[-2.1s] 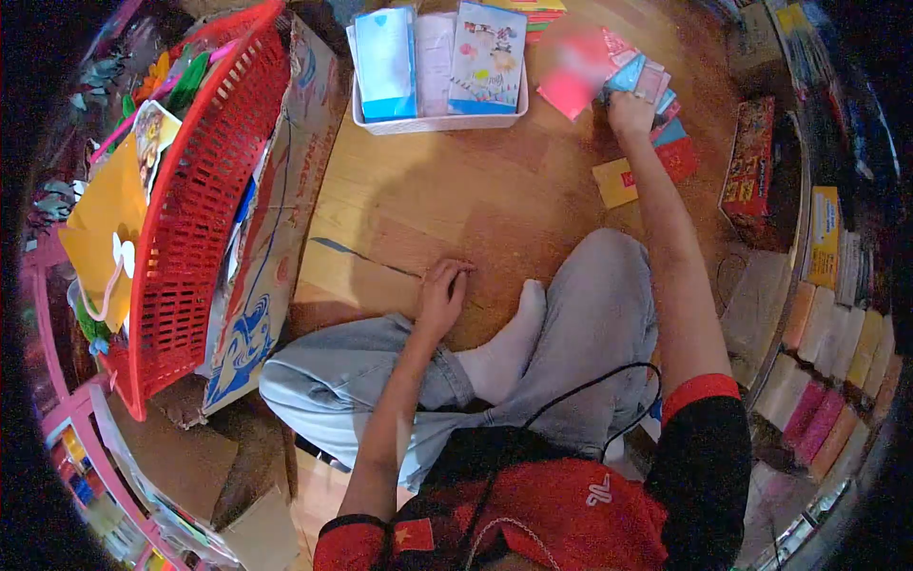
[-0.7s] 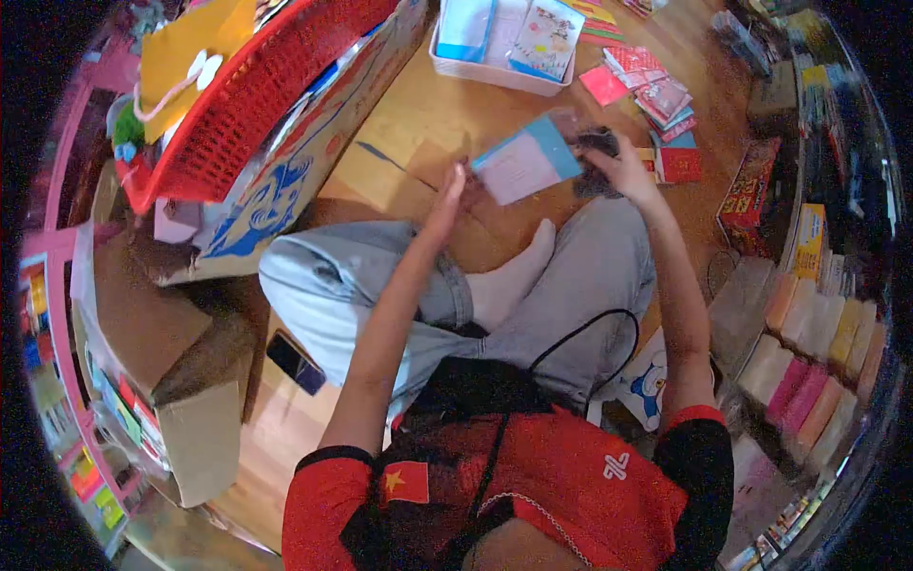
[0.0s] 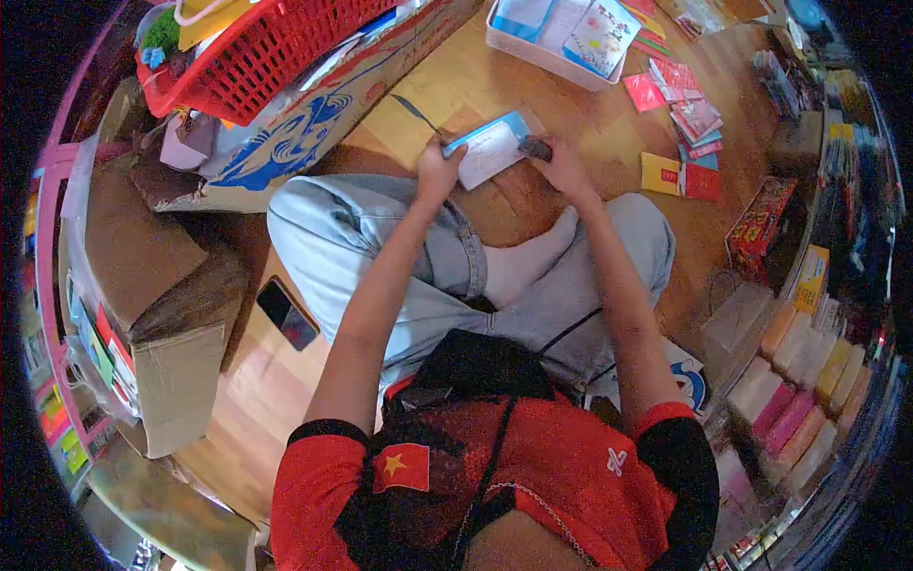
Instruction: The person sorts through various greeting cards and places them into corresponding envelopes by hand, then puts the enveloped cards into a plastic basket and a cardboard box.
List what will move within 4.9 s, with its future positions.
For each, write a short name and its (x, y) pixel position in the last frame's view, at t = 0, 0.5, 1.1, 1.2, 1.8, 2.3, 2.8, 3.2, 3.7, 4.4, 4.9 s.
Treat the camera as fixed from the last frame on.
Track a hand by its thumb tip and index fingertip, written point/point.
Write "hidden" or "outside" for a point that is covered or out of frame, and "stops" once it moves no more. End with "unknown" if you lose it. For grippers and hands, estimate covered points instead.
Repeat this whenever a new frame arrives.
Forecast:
dark gray cloth: (536, 147) (549, 141) (536, 153) (533, 154) (529, 166) (526, 170) (572, 145) (463, 143) (448, 166) (483, 134) (465, 158)
left hand: (466, 148)/(447, 141) (515, 118)/(517, 94) (507, 112)/(513, 112) (504, 113)/(510, 114) (485, 125)/(506, 122) (480, 131)/(506, 129) (453, 148)/(446, 127) (447, 177)/(430, 157) (442, 176)/(426, 156) (446, 177)/(429, 155) (448, 177)/(431, 150)
right hand: (532, 155)/(535, 143) (536, 143)/(558, 132) (544, 155)/(540, 137) (543, 152)/(535, 139) (535, 156)/(525, 144) (516, 179)/(524, 152) (548, 142)/(570, 130) (474, 155)/(482, 143) (461, 173)/(457, 153) (477, 164)/(480, 141) (482, 163)/(479, 148)

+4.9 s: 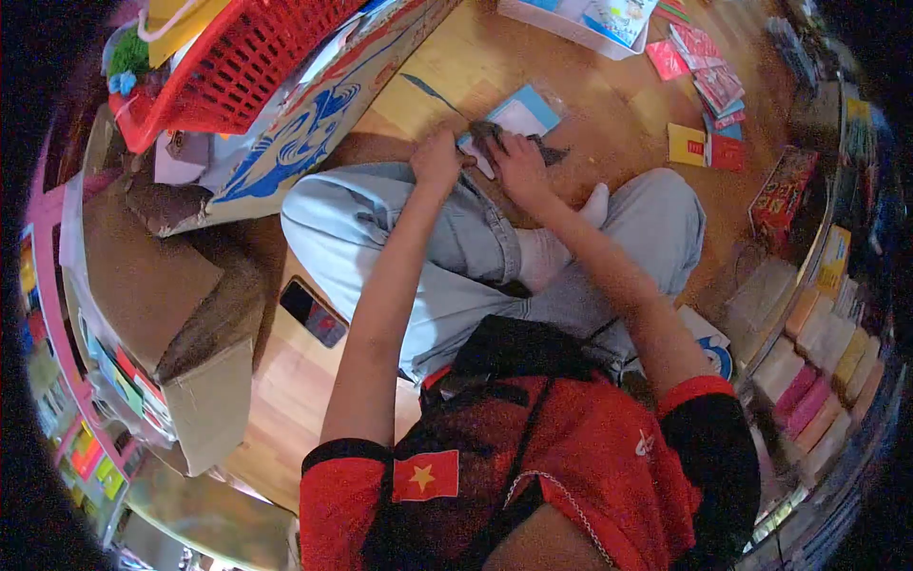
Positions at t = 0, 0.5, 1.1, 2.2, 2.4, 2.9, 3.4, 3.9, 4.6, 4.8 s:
dark gray cloth: (488, 137) (489, 139) (524, 102) (621, 103) (637, 135) (615, 131) (537, 105) (498, 104) (550, 121) (486, 111)
left hand: (471, 158)/(450, 130) (468, 157)/(447, 131) (459, 150)/(451, 135) (500, 155)/(461, 118) (512, 152)/(484, 115) (484, 149)/(519, 131) (545, 109)/(520, 76) (509, 125)/(505, 93) (537, 135)/(544, 105) (494, 131)/(484, 101)
right hand: (507, 142)/(502, 125) (509, 152)/(502, 140) (512, 134)/(518, 120) (612, 118)/(625, 109) (636, 137)/(638, 134) (617, 130)/(620, 124) (571, 123)/(572, 102) (563, 140)/(565, 109) stops

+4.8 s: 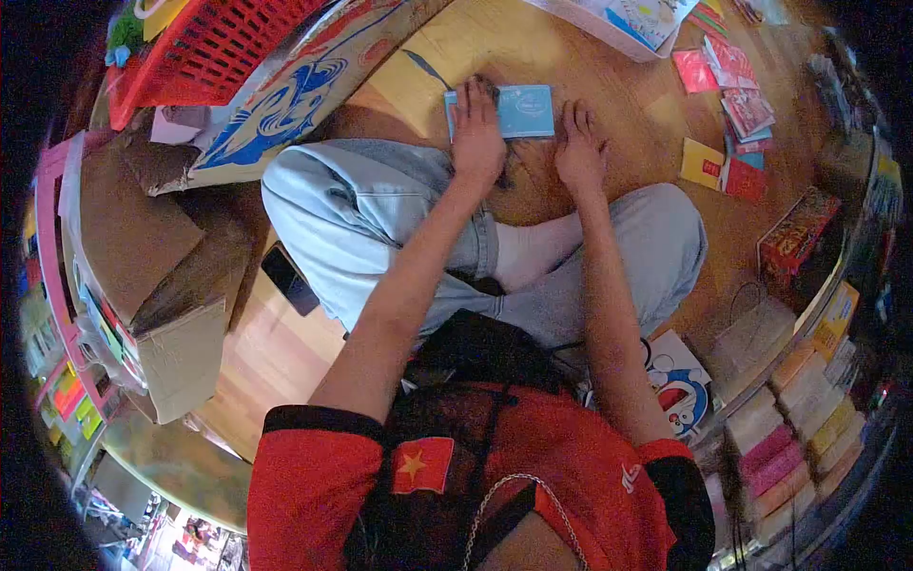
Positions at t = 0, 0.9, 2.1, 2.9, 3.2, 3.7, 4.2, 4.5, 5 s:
blue card in clear sleeve: (501, 113) (499, 112) (496, 111) (515, 123) (563, 63) outside outside outside outside
dark gray cloth: (485, 97) (474, 95) (420, 87) (460, 111) (464, 122) (480, 103) (487, 105) (491, 114) (489, 115)
left hand: (491, 119)/(484, 87) (478, 120)/(475, 83) (421, 101)/(415, 66) (485, 123)/(470, 103) (483, 96)/(482, 85) (485, 82)/(490, 79) (486, 85)/(488, 83) (494, 91)/(494, 87) (492, 92)/(489, 91)
right hand: (565, 138)/(571, 104) (562, 135)/(571, 103) (557, 136)/(575, 105) (547, 125)/(560, 116) (607, 48)/(620, 36) outside outside outside (674, 68)/(705, 66)

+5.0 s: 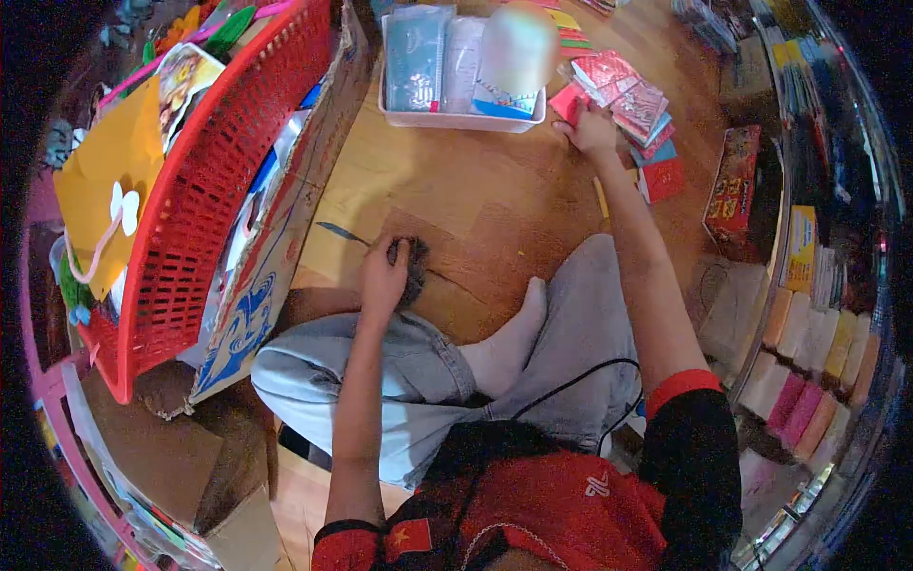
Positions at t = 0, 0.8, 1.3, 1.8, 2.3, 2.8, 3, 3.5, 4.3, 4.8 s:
dark gray cloth: (411, 263) (411, 271) (407, 246) (491, 215) (486, 219) (468, 259) (496, 213) (488, 214) (461, 226) (466, 215)
pink card in clear sleeve: (571, 103) (553, 186) (488, 232) (473, 236) (474, 233) (480, 225) (480, 230) (484, 198) stops
left hand: (404, 242)/(402, 239) (405, 244)/(401, 240) (384, 245)/(380, 230) (457, 263)/(430, 225) (459, 265)/(439, 225) (454, 259)/(437, 223) (453, 260)/(438, 223) (459, 271)/(438, 222) (455, 243)/(440, 222) (454, 244)/(445, 223)
right hand: (555, 118)/(582, 97) (557, 223)/(556, 206) (453, 247)/(443, 240) (488, 209)/(506, 193) (490, 219)/(498, 198) (478, 254)/(485, 234) (495, 230)/(507, 213) (495, 214)/(497, 194) (464, 216)/(473, 192) (469, 207)/(471, 181)

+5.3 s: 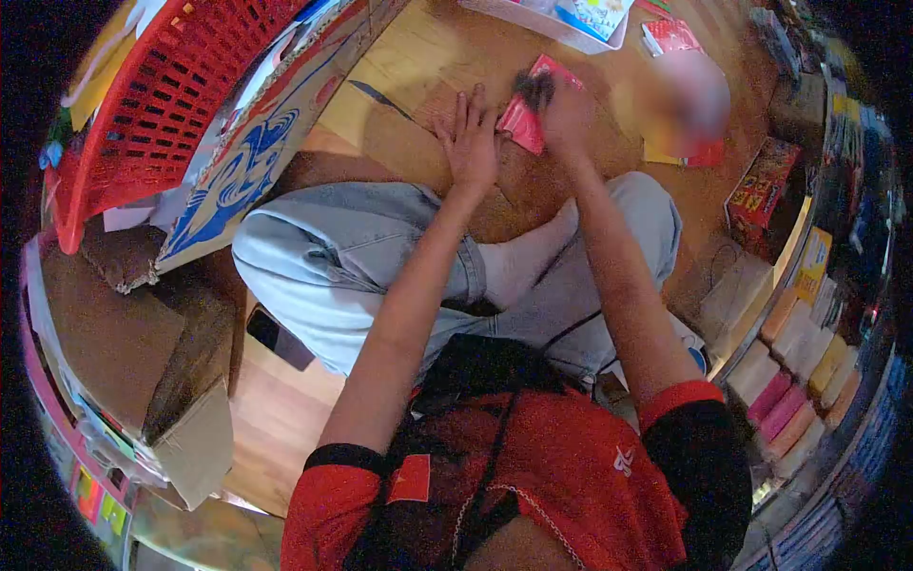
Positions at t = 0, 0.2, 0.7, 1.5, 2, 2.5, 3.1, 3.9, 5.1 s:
dark gray cloth: (535, 90) (537, 96) (550, 79) (571, 133) (539, 138) (505, 126) (442, 75) (452, 83) (454, 94)
pink card in clear sleeve: (539, 104) (537, 103) (534, 101) (480, 131) (471, 124) (469, 119) (476, 123) (480, 125) (484, 126)
left hand: (499, 135)/(496, 110) (499, 132)/(497, 107) (509, 131)/(489, 101) (432, 150)/(459, 125) (538, 148)/(532, 109) (494, 137)/(506, 105) (459, 100)/(452, 70) (462, 108)/(466, 80) (476, 118)/(467, 81)
right hand: (545, 95)/(556, 79) (540, 108)/(557, 91) (573, 74)/(581, 67) (575, 123)/(575, 113) (529, 157)/(548, 122) (493, 171)/(530, 123) stops

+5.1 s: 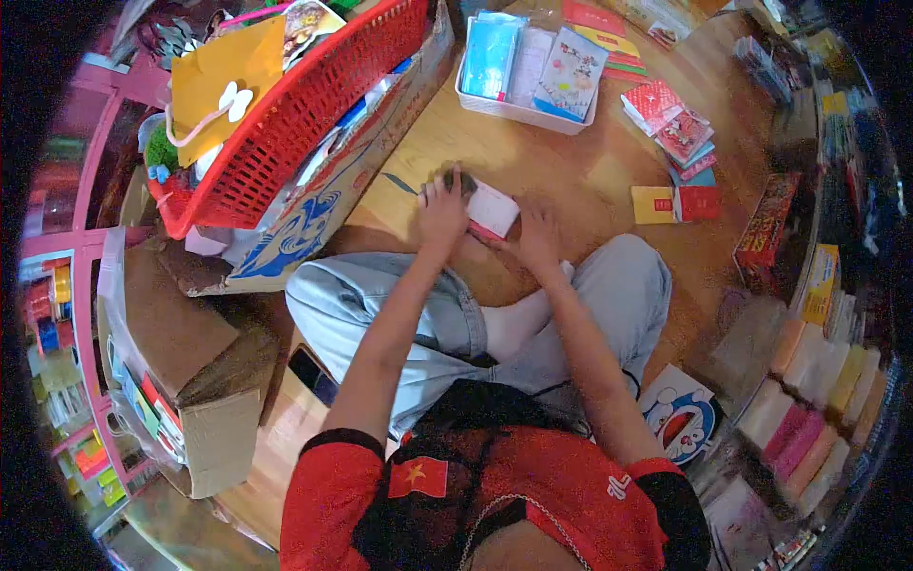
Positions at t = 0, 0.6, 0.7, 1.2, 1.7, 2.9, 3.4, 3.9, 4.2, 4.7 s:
blue card in clear sleeve: (491, 59) (491, 59) (491, 59) (491, 59) (466, 105) (475, 140) stops
dark gray cloth: (456, 183) (507, 212) (506, 226) (505, 107) (480, 189) (486, 212) (484, 212) (483, 211) (491, 208) hidden
pink card in clear sleeve: (482, 207) (471, 198) (473, 199) (503, 192) (573, 243) (546, 151) (546, 135) (544, 196) (546, 202) (549, 206)
white plastic basket: (529, 77) (529, 77) (529, 77) (531, 76) (509, 136) (512, 182) (506, 182) (506, 182) (506, 182) (514, 181)
left hand: (475, 201)/(466, 172) (497, 219)/(496, 191) (500, 240)/(502, 211) (514, 125)/(513, 99) (485, 192)/(487, 159) (495, 219)/(498, 203) (493, 221)/(500, 206) (494, 217)/(491, 201) (512, 223)/(501, 206) (523, 218)/(498, 206)
right hand: (495, 242)/(521, 197) (504, 240)/(523, 198) (507, 241)/(524, 198) (517, 223)/(543, 188) (608, 261)/(628, 231) (585, 135)/(593, 120) (581, 112)/(582, 100) (586, 182)/(587, 160) (580, 185)/(582, 163) (582, 220)/(584, 193)

